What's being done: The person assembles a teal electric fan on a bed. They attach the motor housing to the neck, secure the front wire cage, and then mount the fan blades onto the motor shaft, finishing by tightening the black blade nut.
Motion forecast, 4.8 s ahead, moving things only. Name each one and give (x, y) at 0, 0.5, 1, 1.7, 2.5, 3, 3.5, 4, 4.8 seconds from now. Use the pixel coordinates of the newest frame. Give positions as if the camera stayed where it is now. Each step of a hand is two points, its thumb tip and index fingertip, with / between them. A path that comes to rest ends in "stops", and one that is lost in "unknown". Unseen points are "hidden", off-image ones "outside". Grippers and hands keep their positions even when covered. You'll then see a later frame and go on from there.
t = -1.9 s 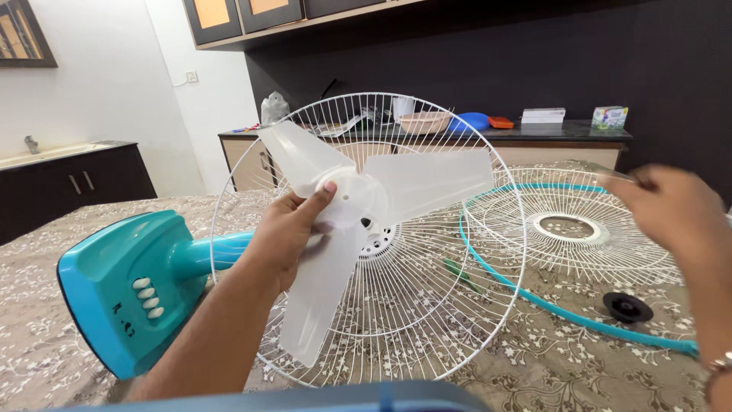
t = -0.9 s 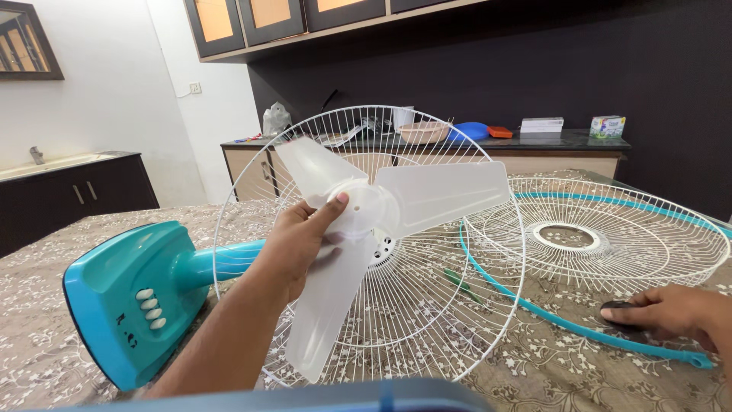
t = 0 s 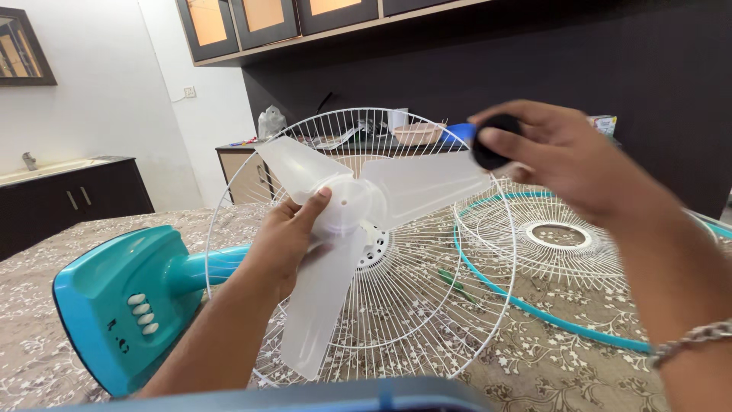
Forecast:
translucent white three-blade fan propeller: (344, 205) (344, 210) (344, 217) (345, 225) (359, 225) (349, 226) (353, 223) (352, 225) (365, 228)
black blade nut: (496, 142) (358, 176) (360, 194) (350, 219) (349, 223) (346, 215) (350, 221) stops
left hand: (325, 194)/(332, 205) (328, 197)/(334, 212) (330, 211)/(331, 218) (239, 241)/(197, 238) (353, 233)/(358, 205) (352, 218)/(329, 201) (372, 221)/(358, 212) (348, 242)/(326, 232) (368, 229)/(359, 205)
right hand: (487, 137)/(473, 136) (365, 178)/(348, 155) (368, 203)/(360, 185) (348, 245)/(349, 218) (372, 222)/(389, 201) (339, 242)/(358, 247) (368, 201)/(387, 214) (380, 197)/(391, 195) (380, 199)/(395, 161)

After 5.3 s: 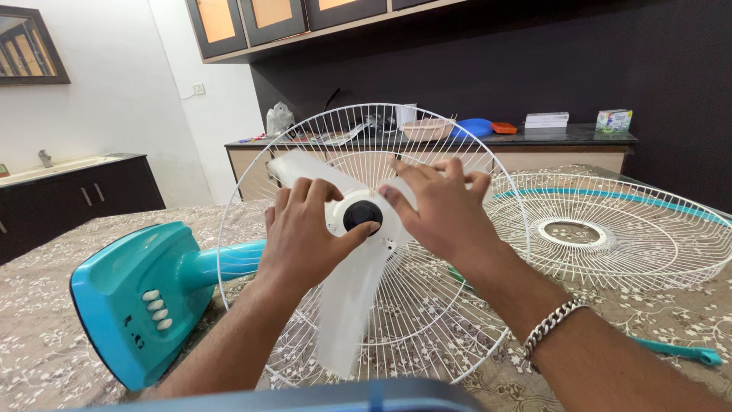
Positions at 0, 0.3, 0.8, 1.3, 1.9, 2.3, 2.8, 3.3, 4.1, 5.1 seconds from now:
left hand: (371, 233)/(335, 202) (379, 218)/(343, 183) (377, 230)/(361, 195) (359, 235)/(349, 212) (362, 235)/(369, 198) (377, 228)/(366, 202) (382, 216)/(364, 197) (372, 236)/(378, 202) (378, 239)/(359, 204) (387, 227)/(369, 199)
right hand: (386, 189)/(398, 161) (412, 161)/(421, 173) (399, 172)/(415, 163) (389, 191)/(412, 185) (384, 194)/(400, 191) (400, 238)/(402, 256) (362, 252)/(373, 260) (415, 204)/(411, 193) (379, 225)/(388, 230) (385, 212)/(390, 218)

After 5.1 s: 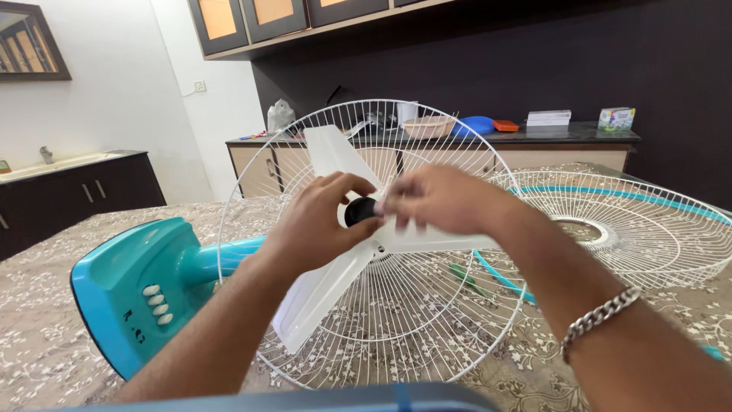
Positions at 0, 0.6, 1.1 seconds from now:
left hand: (386, 225)/(368, 196) (368, 231)/(372, 207) (376, 225)/(361, 205)
right hand: (384, 210)/(390, 216) (396, 260)/(390, 263) (341, 271)/(351, 291)

